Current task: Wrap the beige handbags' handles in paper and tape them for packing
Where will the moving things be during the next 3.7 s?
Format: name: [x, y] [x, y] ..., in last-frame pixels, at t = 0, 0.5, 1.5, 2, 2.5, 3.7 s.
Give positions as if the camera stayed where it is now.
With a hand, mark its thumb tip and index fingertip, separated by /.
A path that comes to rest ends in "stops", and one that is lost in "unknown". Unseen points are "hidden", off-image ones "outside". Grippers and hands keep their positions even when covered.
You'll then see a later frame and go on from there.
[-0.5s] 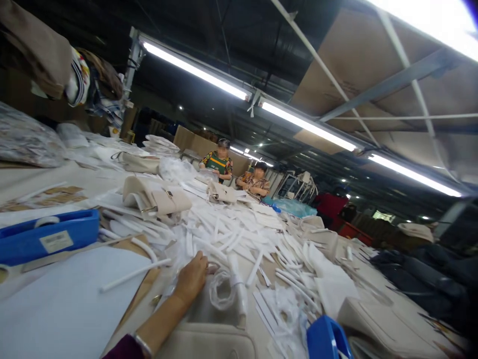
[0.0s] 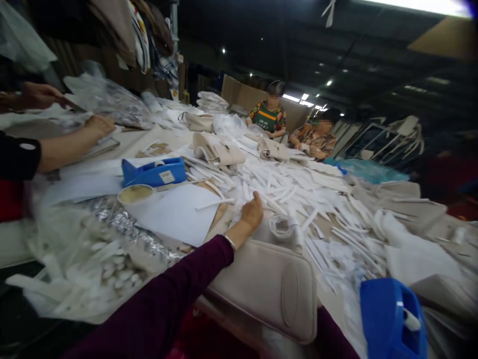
beige handbag with wrapped handles: [263, 267] [265, 278] [260, 277] [264, 279] [263, 283] [259, 282]
translucent white paper strip: hidden outside [273, 230] [258, 270] [259, 280] outside
left hand: [259, 209]/[257, 193] [264, 208]/[265, 196] [270, 204]/[270, 210] [272, 214]/[271, 214] [279, 263]/[279, 265] [253, 313]/[270, 289]

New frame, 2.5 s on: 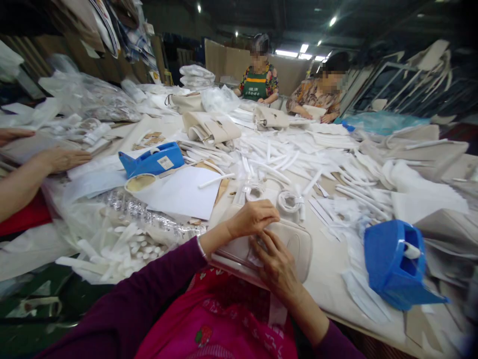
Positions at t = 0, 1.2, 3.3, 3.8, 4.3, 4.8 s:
beige handbag with wrapped handles: [265, 236] [261, 236] [261, 229] [260, 228] [263, 229] [267, 232]
translucent white paper strip: [261, 234] [258, 291] [268, 220] [268, 219] [268, 217] [266, 222]
small piece of clear tape: hidden hidden hidden [440, 260] [433, 303] [325, 252]
left hand: [278, 217]/[279, 220] [259, 260]/[272, 240] [254, 244]/[271, 237] [254, 246]/[270, 236] [254, 246]/[270, 236] [256, 253]/[267, 241]
right hand: [265, 259]/[250, 238] [264, 326]/[247, 313] [442, 256]/[424, 251] outside/[466, 261] [434, 310]/[425, 312] [345, 277]/[342, 290]

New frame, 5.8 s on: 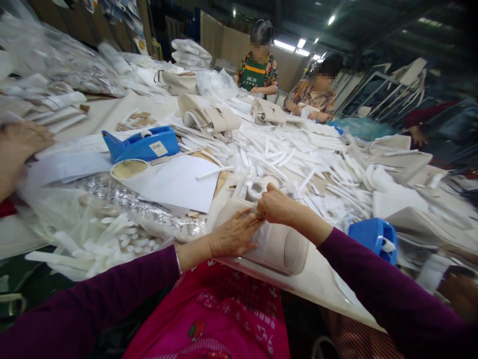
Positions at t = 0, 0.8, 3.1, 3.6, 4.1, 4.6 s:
beige handbag with wrapped handles: [261, 234] [263, 230] hidden hidden [265, 252] [265, 252]
translucent white paper strip: [261, 236] [266, 220] hidden hidden hidden [253, 240]
brown hang tag with string: hidden hidden hidden [144, 91] [243, 100] [400, 210]
left hand: [259, 247]/[267, 224] [258, 249]/[267, 229] [159, 115]/[155, 112] [144, 75]/[141, 76] [259, 70]/[253, 89] [420, 200]/[402, 187]
right hand: [266, 213]/[266, 213] [281, 189]/[281, 193] unknown

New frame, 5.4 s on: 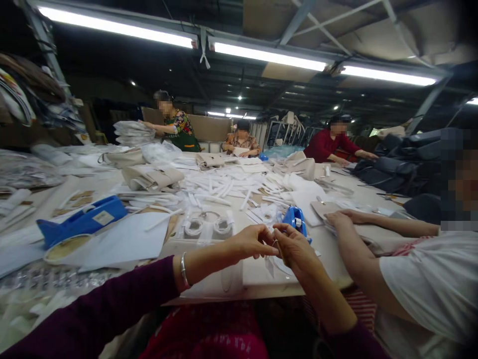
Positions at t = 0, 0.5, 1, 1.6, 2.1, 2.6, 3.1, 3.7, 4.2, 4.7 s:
beige handbag with wrapped handles: [205, 261] [205, 261] [205, 261] [205, 261] [205, 261] [214, 260] [218, 260] stops
brown hang tag with string: [281, 249] [263, 246] [261, 245] [249, 244] [236, 194] hidden hidden [220, 211] [220, 211] [215, 213]
left hand: [280, 255]/[272, 244] [272, 230]/[269, 240] [259, 203]/[260, 215] [246, 187]/[244, 190] [217, 206]/[214, 206] [213, 220]/[216, 217] [215, 216]/[215, 213] [218, 213]/[216, 209] [214, 208]/[213, 204] [211, 204]/[209, 200]
right hand: [273, 228]/[276, 227] [259, 250]/[255, 225] [260, 241]/[254, 228] [239, 220]/[235, 214] [227, 190]/[228, 194] [219, 216]/[218, 218] [220, 215]/[219, 216] [222, 212]/[216, 209] [225, 214]/[214, 214] [219, 221]/[213, 222]

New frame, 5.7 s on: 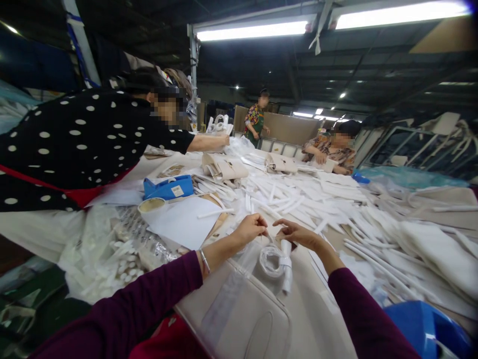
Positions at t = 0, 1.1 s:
brown hang tag with string: [275, 232] [277, 223]
right hand: [281, 241]/[275, 228] [273, 222]/[273, 221]

